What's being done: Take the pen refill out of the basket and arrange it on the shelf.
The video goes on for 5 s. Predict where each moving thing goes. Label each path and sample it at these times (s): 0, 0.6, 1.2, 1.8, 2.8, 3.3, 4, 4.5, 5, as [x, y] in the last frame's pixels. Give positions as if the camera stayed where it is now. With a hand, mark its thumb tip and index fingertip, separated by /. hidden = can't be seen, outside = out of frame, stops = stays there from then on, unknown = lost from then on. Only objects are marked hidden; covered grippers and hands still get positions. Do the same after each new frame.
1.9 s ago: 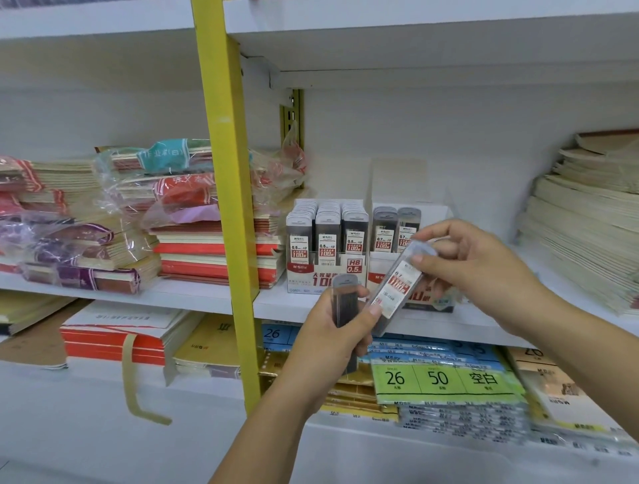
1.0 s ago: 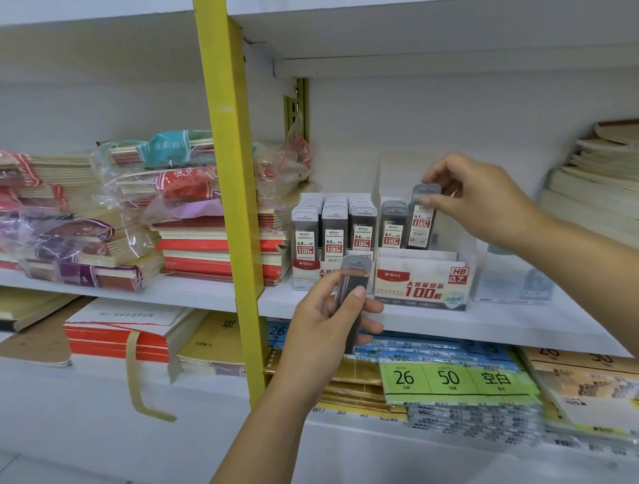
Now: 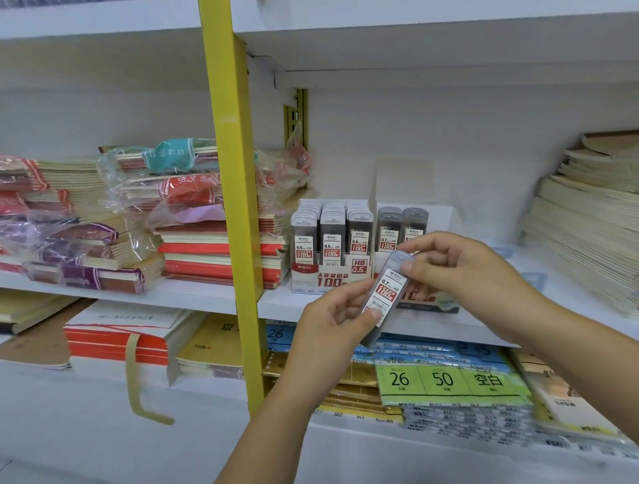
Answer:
pencil lead case, grey cap: [386, 294] [419, 226] [412, 232] stops
pencil lead case, grey cap: hidden hidden hidden outside outside outside outside outside [463, 428]
pencil lead case, grey cap: hidden hidden hidden hidden hidden hidden hidden outside [429, 381]
pencil lead case, white cap: hidden hidden hidden hidden hidden hidden hidden outside [412, 401]
left hand: [377, 307]/[377, 276] [388, 305]/[377, 262] [374, 341]/[384, 315] outside outside outside outside outside [448, 418]/[438, 382]
right hand: [396, 266]/[392, 253] [425, 205]/[423, 189] [465, 272]/[452, 266] outside outside outside outside outside [451, 438]/[454, 355]

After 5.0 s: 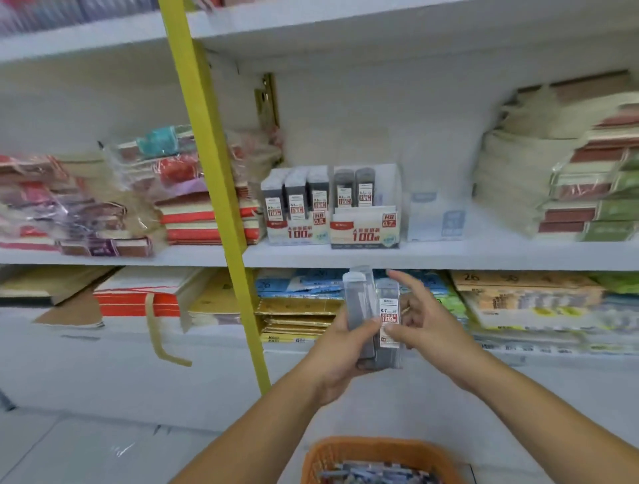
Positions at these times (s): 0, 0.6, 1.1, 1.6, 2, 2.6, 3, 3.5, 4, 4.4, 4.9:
pencil lead case, grey cap: [388, 319] [370, 159] [361, 174] [364, 155] [376, 166] [383, 187] hidden hidden hidden hidden hidden
pencil lead case, grey cap: [369, 294] [321, 212] [325, 218] [327, 216] [332, 216] [339, 219] [343, 220] [356, 207] [364, 210] [388, 169] [387, 188]
pencil lead case, white cap: [357, 309] [304, 220] [305, 222] [305, 221] [309, 219] [313, 221] [315, 223] [310, 224] [317, 220] stops
left hand: [381, 316]/[378, 296] [330, 229]/[326, 219] [333, 235]/[333, 229] [333, 232]/[329, 220] [337, 230]/[335, 220] [340, 229]/[340, 221] [344, 230]/[345, 220] [338, 228]/[341, 217] [343, 229]/[342, 213] [335, 223]/[337, 219] [331, 228]/[336, 217]
right hand: [382, 329]/[383, 272] [375, 155]/[380, 127] [364, 168]/[358, 147] [367, 151]/[365, 127] [377, 155]/[373, 135] [381, 161]/[378, 158] [348, 194]/[340, 184] [358, 180]/[349, 171] [365, 189]/[363, 174] [390, 156]/[381, 142] [380, 166]/[383, 157]

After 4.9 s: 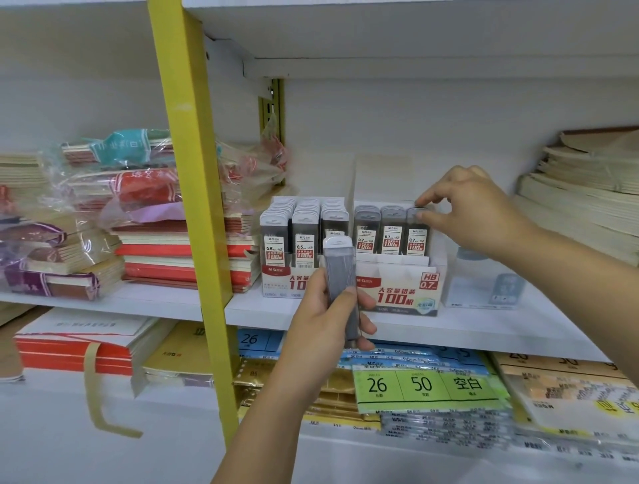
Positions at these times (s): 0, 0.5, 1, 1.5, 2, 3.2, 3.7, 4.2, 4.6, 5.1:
pencil lead case, white cap: [341, 281] [364, 276] [391, 274] [427, 199] [342, 214] [334, 239] stops
pencil lead case, grey cap: hidden [343, 276] [346, 285] [333, 280] [280, 273] [315, 274] [372, 218] [423, 227] [418, 233] [418, 233]
left hand: [352, 286]/[359, 272] [372, 291]/[369, 268] [395, 305]/[372, 269] [342, 282]/[353, 278] [285, 275]/[294, 264] [313, 298]/[315, 265] [330, 287]/[324, 248] [370, 301]/[362, 252] [364, 307]/[359, 261] outside
right hand: [414, 206]/[415, 196] [373, 254]/[368, 228] [391, 246]/[384, 231] [443, 184]/[455, 154] [343, 201]/[336, 183] [331, 242]/[323, 223] [388, 187]/[388, 166] [420, 205]/[413, 193] [445, 203]/[427, 181] outside

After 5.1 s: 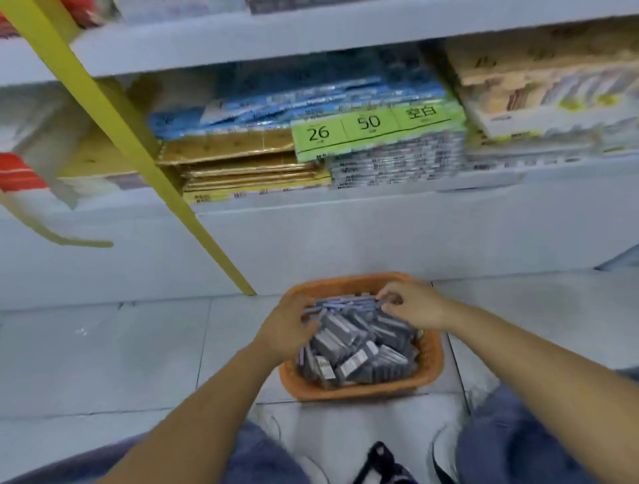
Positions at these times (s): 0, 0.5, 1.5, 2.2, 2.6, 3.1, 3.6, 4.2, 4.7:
pencil lead case, grey cap: hidden hidden [365, 312] [336, 220] [322, 142] hidden hidden hidden hidden
pencil lead case, grey cap: hidden hidden [340, 316] [296, 226] [279, 132] [245, 34] outside outside outside
pencil lead case, grey cap: hidden hidden hidden hidden hidden [227, 52] [198, 1] [202, 3] outside
left hand: [316, 319]/[316, 300] [337, 344]/[326, 332] [355, 330]/[354, 323] [318, 232]/[315, 217] [312, 143]/[311, 129] [278, 47]/[275, 37] outside outside outside
right hand: [383, 304]/[378, 298] [353, 335]/[366, 323] [361, 326]/[360, 318] [357, 233]/[343, 211] [330, 195]/[331, 76] outside outside outside outside

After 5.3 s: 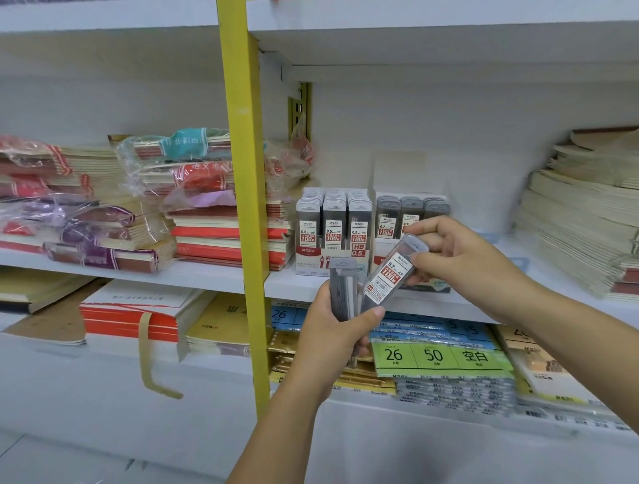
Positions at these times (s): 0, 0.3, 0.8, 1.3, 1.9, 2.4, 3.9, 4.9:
pencil lead case, grey cap: [394, 271] [412, 192] [387, 224] [385, 216] stops
pencil lead case, grey cap: [344, 293] [337, 296] [340, 285] [360, 281] [387, 279] [393, 246] [408, 217] [408, 217]
pencil lead case, grey cap: hidden [325, 272] [334, 278] [344, 284] [344, 296] [340, 292] [397, 264] [395, 224]
left hand: [381, 304]/[361, 278] [348, 290]/[352, 278] [350, 286]/[348, 268] [368, 290]/[364, 272] [386, 304]/[365, 277] [360, 287]/[368, 292] [379, 280]/[392, 260] [383, 281]/[371, 244]
right hand: [400, 250]/[400, 235] [429, 174]/[425, 153] [392, 209]/[387, 199] [369, 256]/[356, 238] [407, 257]/[395, 239] [417, 236]/[418, 219] [409, 243]/[399, 238] [401, 210]/[394, 198]

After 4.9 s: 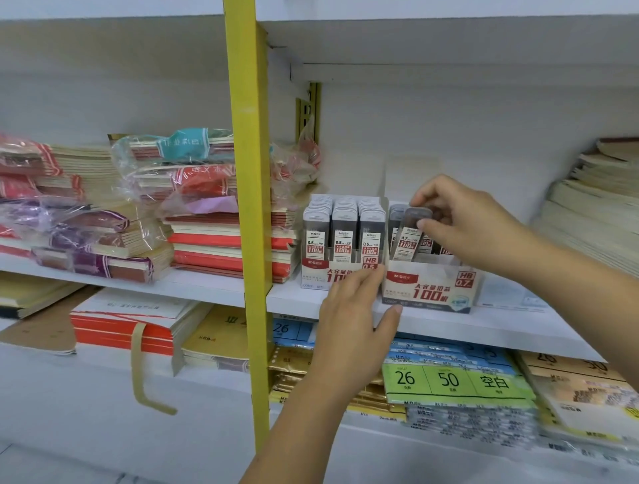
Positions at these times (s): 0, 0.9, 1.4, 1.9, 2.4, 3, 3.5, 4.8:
pencil lead case, grey cap: [409, 236] [396, 240] stops
pencil lead case, grey cap: hidden hidden hidden hidden hidden outside outside [442, 208]
bunch of pencil lead cases: hidden outside outside outside outside outside outside [353, 295]
left hand: [397, 300]/[384, 257] outside outside outside outside outside outside [362, 292]/[354, 274]
right hand: [418, 222]/[412, 209] outside outside outside outside outside outside [437, 207]/[469, 167]

